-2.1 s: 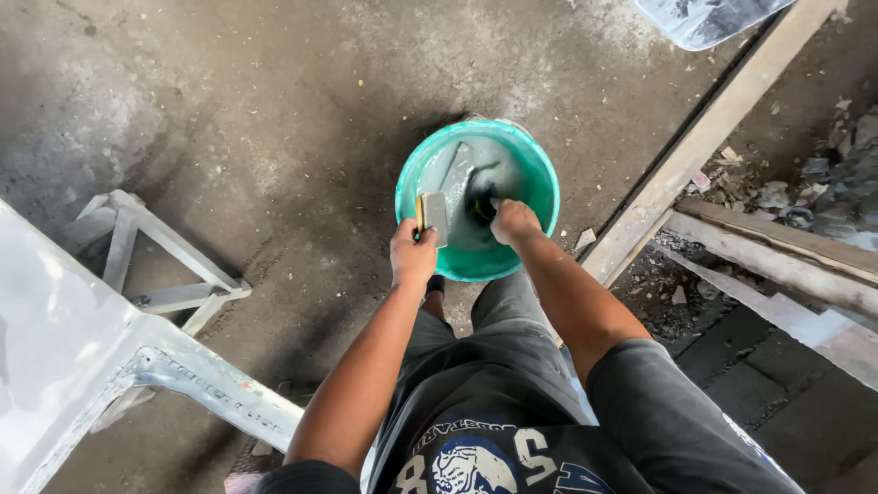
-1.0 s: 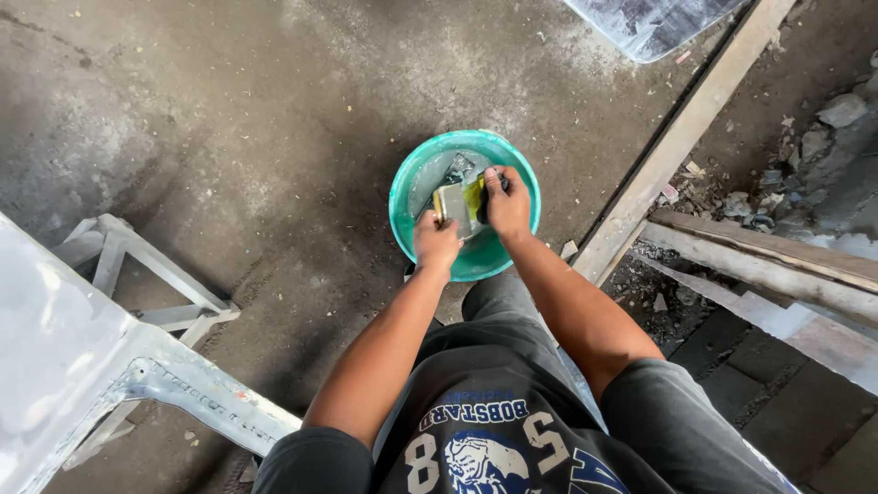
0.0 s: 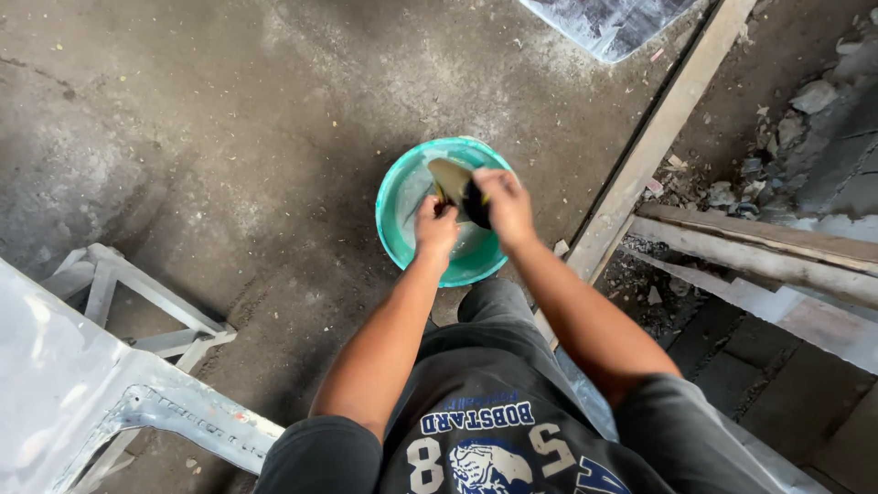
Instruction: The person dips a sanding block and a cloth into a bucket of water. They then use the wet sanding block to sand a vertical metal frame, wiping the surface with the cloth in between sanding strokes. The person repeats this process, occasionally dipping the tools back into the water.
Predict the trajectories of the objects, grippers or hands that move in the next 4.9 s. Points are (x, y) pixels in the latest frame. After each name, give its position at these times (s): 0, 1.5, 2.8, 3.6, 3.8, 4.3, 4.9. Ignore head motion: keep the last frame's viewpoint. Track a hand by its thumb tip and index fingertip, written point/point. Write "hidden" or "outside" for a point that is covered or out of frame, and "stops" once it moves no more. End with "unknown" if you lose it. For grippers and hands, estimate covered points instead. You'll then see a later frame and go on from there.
sanding block wrapped in grey sandpaper: (447, 181) (439, 189) (441, 209) (419, 224) (377, 283) outside outside
yellow and grey cloth: (475, 202) (460, 206) (464, 208) (441, 208) (393, 268) outside outside
left hand: (455, 209)/(451, 204) (444, 226)/(440, 220) (453, 223)/(449, 225) (437, 234)/(417, 223) (396, 291)/(377, 282) outside outside
right hand: (485, 177)/(481, 177) (460, 195)/(464, 189) (479, 170)/(468, 178) (439, 216)/(428, 191) (393, 278)/(375, 254) outside outside

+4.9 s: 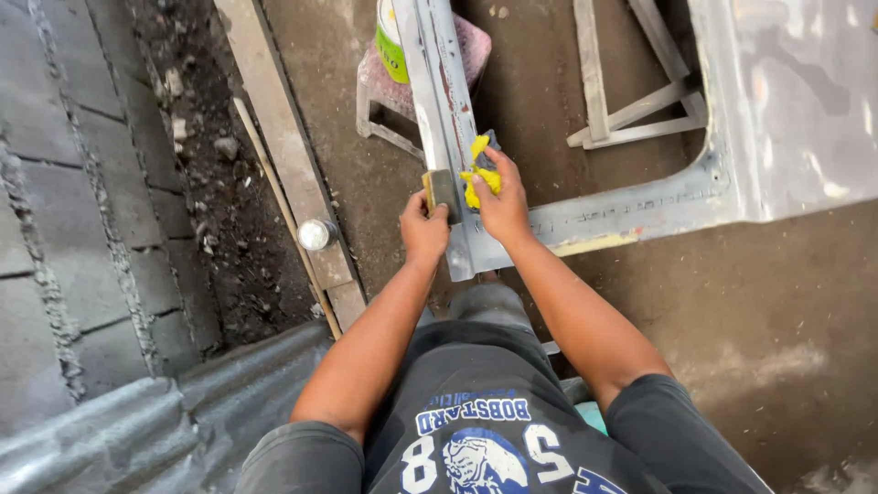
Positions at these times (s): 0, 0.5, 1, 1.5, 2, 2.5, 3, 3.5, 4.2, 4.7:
sanding block wrapped in grey sandpaper: (442, 193) (453, 181) (508, 160) (508, 160) (500, 123) (475, 124) (464, 108) (463, 87) (447, 56) (452, 53)
yellow and grey cloth: (481, 173) (470, 166) (473, 145) (437, 19) (466, 147) (423, 78) (406, 65) (420, 76) (409, 47) (408, 42)
left hand: (443, 204)/(437, 191) (457, 192)/(444, 182) (498, 184)/(483, 149) (463, 45)/(453, 21) (476, 170)/(479, 143) (444, 101)/(438, 81) (436, 78)/(415, 52) (426, 71)/(401, 58) (425, 54)/(402, 38) (426, 51)/(404, 35)
right hand: (478, 181)/(488, 155) (482, 186)/(480, 167) (508, 165)/(505, 165) (512, 168)/(511, 162) (502, 125)/(504, 111) (475, 128)/(478, 111) (464, 116)/(471, 95) (465, 86)/(472, 64) (447, 62)/(450, 34) (449, 67)/(440, 50)

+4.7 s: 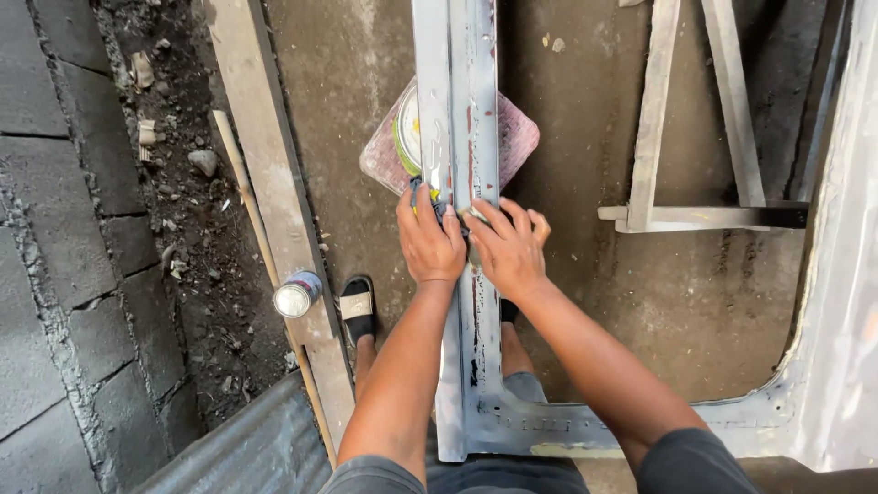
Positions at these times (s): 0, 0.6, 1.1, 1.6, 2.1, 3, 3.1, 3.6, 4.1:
sanding block wrapped in grey sandpaper: (483, 220) (474, 191) (486, 227) (484, 220) (489, 226) (489, 135) (493, 194) (487, 150) (495, 122)
left hand: (449, 212)/(422, 186) (450, 209)/(422, 185) (453, 210)/(424, 186) (449, 209)/(421, 185) (452, 208)/(424, 184) (453, 208)/(425, 183) (453, 209)/(425, 184) (454, 209)/(426, 184) (459, 212)/(440, 183)
right hand: (476, 236)/(469, 214) (474, 199)/(467, 180) (476, 255)/(472, 221) (480, 249)/(471, 222) (488, 248)/(480, 217) (485, 164)/(486, 129) (487, 220)/(488, 185) (484, 181)/(486, 147) (488, 161)/(488, 125)

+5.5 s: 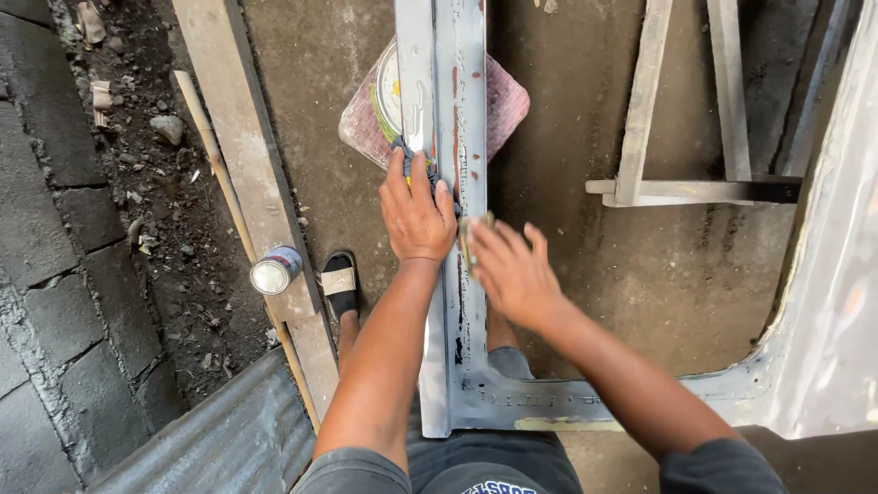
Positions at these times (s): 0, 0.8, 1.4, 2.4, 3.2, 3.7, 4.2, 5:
sanding block wrapped in grey sandpaper: (476, 240) (479, 167) (476, 186) (478, 257) (477, 125) (479, 215) (477, 236) (480, 126)
right hand: (476, 265)/(474, 232) (474, 196)/(473, 157) (469, 216)/(469, 180) (477, 282)/(473, 251) (471, 154)/(473, 115) (475, 243)/(475, 210) (473, 262)/(474, 228) (471, 152)/(473, 114)

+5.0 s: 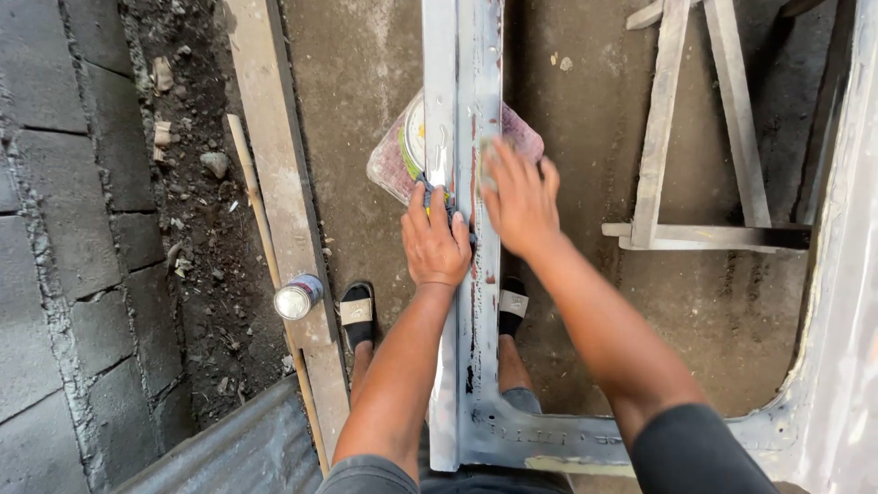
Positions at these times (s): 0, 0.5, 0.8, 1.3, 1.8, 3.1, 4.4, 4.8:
sanding block wrapped in grey sandpaper: (494, 165) (497, 231) (492, 171) (486, 169) (488, 252) (490, 242) (498, 228) (494, 223)
right hand: (485, 188)/(488, 154) (490, 255)/(491, 224) (483, 198)/(488, 164) (478, 195)/(480, 162) (485, 275)/(487, 245) (487, 270)/(488, 241) (490, 257)/(492, 227) (488, 254)/(489, 222)

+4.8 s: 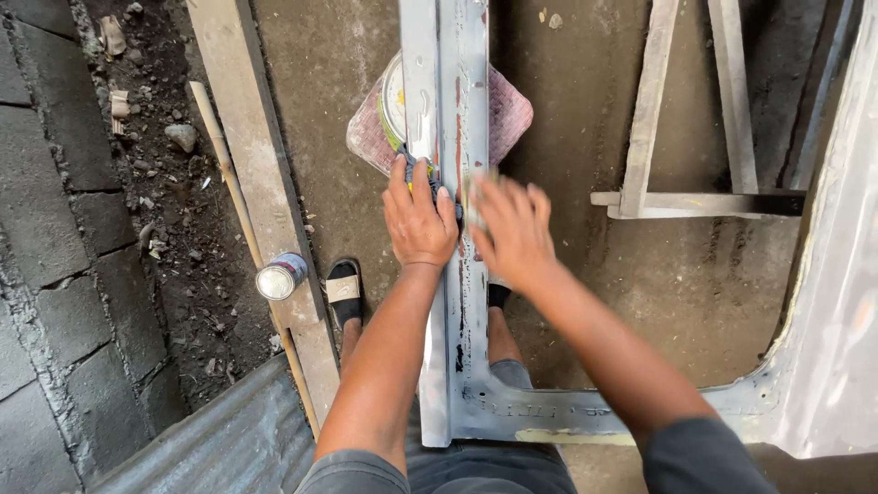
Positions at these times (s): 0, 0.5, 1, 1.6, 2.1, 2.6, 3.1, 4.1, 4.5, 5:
sanding block wrapped in grey sandpaper: (480, 198) (480, 114) (461, 116) (458, 153) (479, 284) (497, 240) (516, 192) (504, 186) (477, 212) (467, 173)
yellow and grey cloth: (417, 167) (418, 166) (418, 168) (417, 171) (457, 189) (482, 197) (469, 126) (473, 267) (423, 186) (427, 187)
left hand: (442, 191)/(420, 159) (444, 193)/(423, 159) (442, 198)/(420, 159) (434, 200)/(414, 160) (462, 224)/(463, 180) (491, 244)/(488, 203) (481, 164)/(475, 124) (470, 283)/(471, 263) (440, 216)/(430, 192) (435, 208)/(419, 186)
right hand: (474, 231)/(476, 197) (473, 149)/(472, 111) (452, 144)/(453, 110) (456, 185)/(452, 149) (463, 305)/(469, 274) (474, 318)/(480, 288) (516, 207)/(516, 175) (503, 191)/(512, 158) (480, 225)/(482, 191) (459, 193)/(459, 157)

